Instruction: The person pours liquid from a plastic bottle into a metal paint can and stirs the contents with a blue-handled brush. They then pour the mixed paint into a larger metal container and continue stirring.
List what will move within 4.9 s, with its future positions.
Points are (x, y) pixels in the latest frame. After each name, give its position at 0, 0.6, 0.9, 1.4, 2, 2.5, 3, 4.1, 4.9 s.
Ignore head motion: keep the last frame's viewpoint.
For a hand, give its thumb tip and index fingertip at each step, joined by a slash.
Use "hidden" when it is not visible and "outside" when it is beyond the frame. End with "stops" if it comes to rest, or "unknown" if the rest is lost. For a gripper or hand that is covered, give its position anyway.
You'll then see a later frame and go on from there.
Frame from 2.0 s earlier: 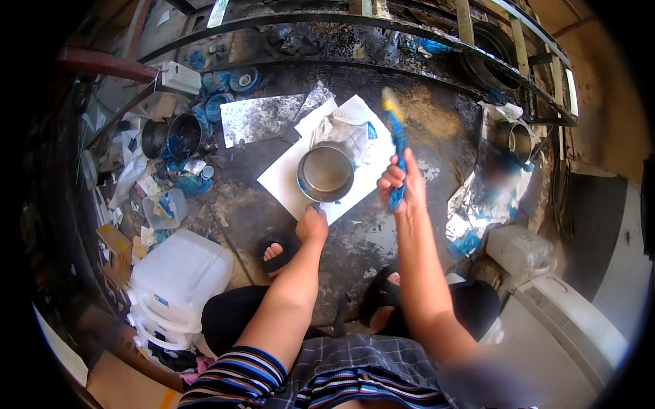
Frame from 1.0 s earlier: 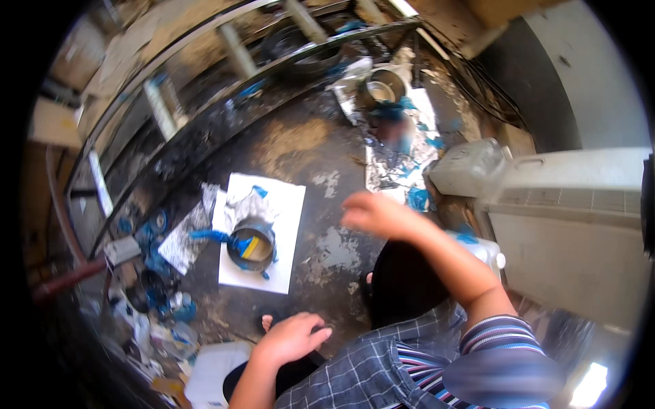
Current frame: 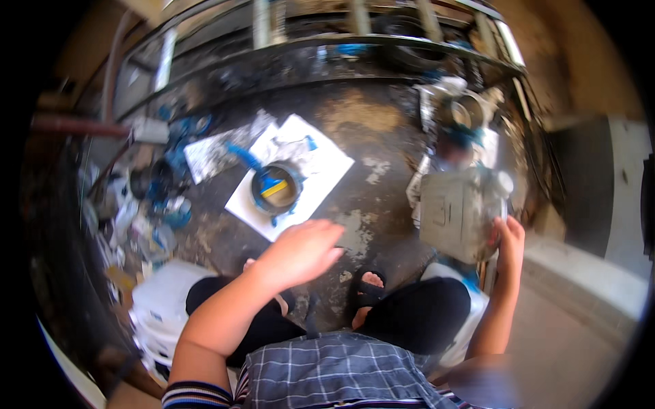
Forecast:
translucent plastic bottle with handle: (461, 215) (362, 249) (362, 249) (365, 245) (368, 240) (361, 234) (362, 229) (353, 241) (320, 230)
white bottle cap: (501, 184) (266, 236) (277, 237) (293, 249) (309, 261) (304, 257) (290, 245) (257, 230) (253, 263)
left hand: (336, 253)/(339, 232) (327, 236)/(334, 214) (336, 233)/(323, 214) (332, 246)/(335, 226) (341, 254)/(319, 253) (332, 247)/(311, 270) (327, 247)/(321, 235) (322, 215)/(300, 214) (352, 256)/(339, 224)
right hand: (498, 216)/(495, 226) (365, 253)/(368, 231) (365, 259)/(365, 234) (370, 258)/(370, 227) (371, 271)/(367, 241) (366, 268)/(361, 235) (363, 258)/(360, 227) (363, 251)/(361, 218) (327, 226)/(314, 212)

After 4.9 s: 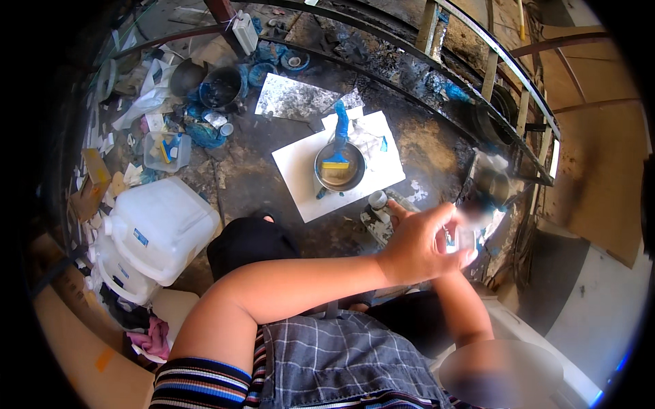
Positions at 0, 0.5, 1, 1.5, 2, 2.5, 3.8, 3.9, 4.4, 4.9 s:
translucent plastic bottle with handle: (384, 223) (380, 219) (378, 211) (378, 209) (377, 210) (375, 210) (427, 232) (424, 231) (425, 242) (426, 243)
white bottle cap: (461, 238) (468, 233) (465, 219) (465, 213) (464, 212) (461, 215) (405, 229) (407, 229) (395, 224) (397, 225)
left hand: (467, 257)/(460, 231) (475, 252)/(463, 223) (471, 240)/(458, 210) (473, 228)/(458, 205) (470, 226)/(457, 204) (468, 229)/(456, 207) (396, 236)/(406, 220) (401, 239)/(411, 223) (387, 234)/(390, 216) (385, 235)/(393, 216)
right hand: (397, 223)/(388, 206) (393, 203)/(384, 191) (385, 183)/(380, 181) (384, 179)/(383, 183) (384, 183)/(382, 186) (382, 184)/(378, 184) (415, 257)/(433, 225) (414, 257)/(431, 226) (407, 256)/(420, 228) (406, 253)/(417, 225)

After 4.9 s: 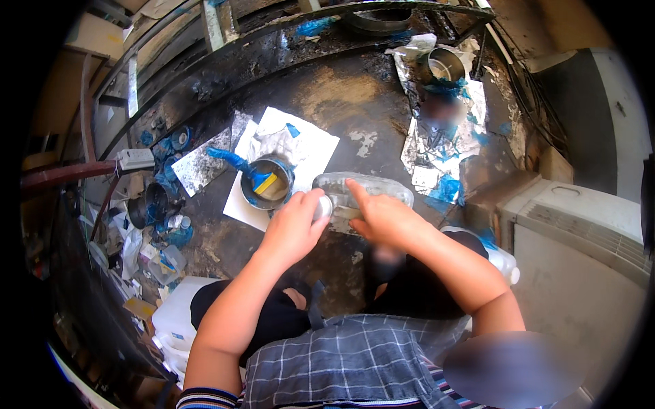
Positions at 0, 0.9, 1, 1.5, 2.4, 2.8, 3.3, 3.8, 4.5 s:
blue-handled brush with yellow band: (246, 170) (246, 170) (246, 170) (246, 170) (246, 170) (253, 169) (261, 183) (282, 197) (282, 212)
translucent plastic bottle with handle: (364, 201) (370, 193) (368, 194) (374, 197) (348, 195) stops
white bottle cap: (321, 207) (327, 206) (319, 206) (332, 204) (409, 201) stops
left hand: (324, 222)/(321, 197) (329, 219)/(323, 198) (317, 220)/(308, 201) (334, 215)/(324, 192) (277, 241)/(281, 242) (284, 219)/(297, 223) stops
right hand: (360, 223)/(356, 183) (357, 220)/(352, 182) (352, 223)/(349, 183) (360, 224)/(359, 184) (326, 181)/(325, 142) (244, 165)/(241, 151) (262, 177)/(257, 168) (285, 203)/(281, 191) (289, 219)/(279, 209)

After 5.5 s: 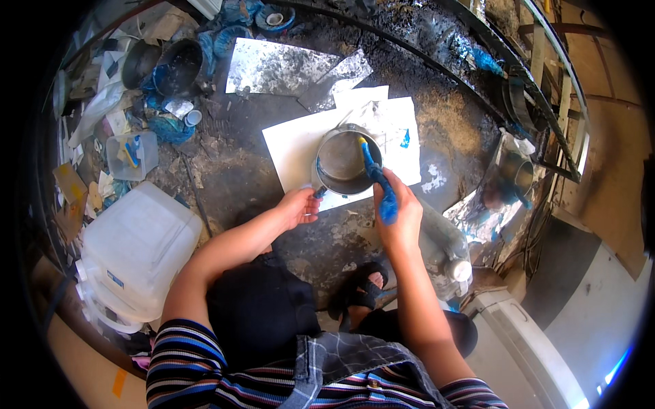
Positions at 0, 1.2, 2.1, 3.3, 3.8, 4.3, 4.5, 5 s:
blue-handled brush with yellow band: (377, 178) (359, 184) (336, 199) (380, 176) (370, 179) (359, 186) (377, 177) (347, 194)
right hand: (379, 187)/(386, 170) (357, 196)/(364, 180) (350, 205)/(341, 181) (382, 184)/(388, 170) (369, 190)/(377, 177) (366, 194)/(372, 182) (377, 186)/(383, 171) (361, 210)/(357, 187)

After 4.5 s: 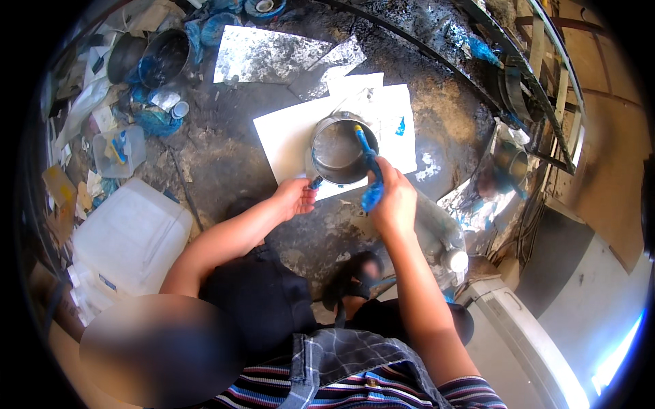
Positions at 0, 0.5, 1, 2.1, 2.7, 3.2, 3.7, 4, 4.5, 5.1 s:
blue-handled brush with yellow band: (372, 167) (340, 184) (359, 166) (357, 155) (345, 165) (359, 158) (354, 143) (368, 152) (344, 147) (367, 148)
metal paint can with handle: (344, 148) (344, 149) (346, 150) (339, 144) stops
left hand: (309, 180)/(317, 190) (306, 180)/(315, 189) (308, 180)/(316, 190) (291, 159)/(294, 173) (292, 161)/(297, 173) (294, 162)/(299, 174) (294, 163)/(301, 175) (298, 165)/(302, 176) (295, 165)/(306, 176) (300, 165)/(309, 181)
right hand: (371, 175)/(378, 160) (355, 200)/(351, 177) (359, 180)/(365, 165) (364, 160)/(367, 151) (355, 171)/(360, 160) (365, 169)/(371, 162) (361, 147)/(366, 143) (371, 161)/(378, 157) (355, 163)/(352, 139) (376, 164)/(374, 141)

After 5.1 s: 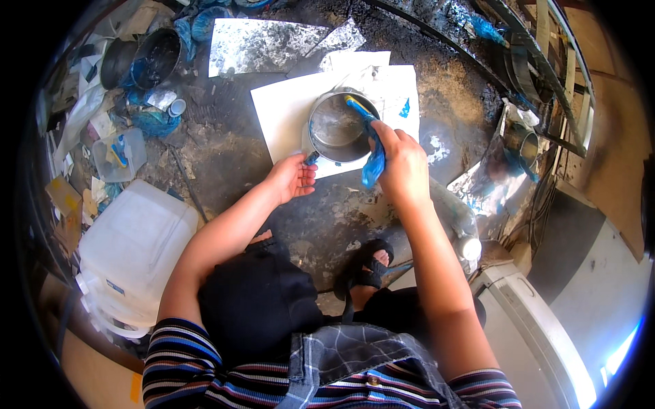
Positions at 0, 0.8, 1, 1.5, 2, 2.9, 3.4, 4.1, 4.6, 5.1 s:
blue-handled brush with yellow band: (372, 133) (371, 148) (366, 153) (362, 153) (350, 152) (352, 142) (344, 144) (347, 135) (358, 139) (337, 146)
left hand: (304, 154)/(315, 169) (316, 169)/(324, 183) (319, 171)/(325, 184) (315, 170)/(324, 183) (317, 172)/(323, 182) (303, 165)/(313, 177) stops
right hand: (382, 149)/(378, 125) (369, 158)/(377, 143) (363, 163)/(372, 150) (366, 162)/(372, 150) (356, 170)/(361, 152) (361, 153)/(367, 140) (355, 160)/(360, 149) (355, 146)/(359, 138) (376, 150)/(372, 133) (356, 162)/(348, 141)

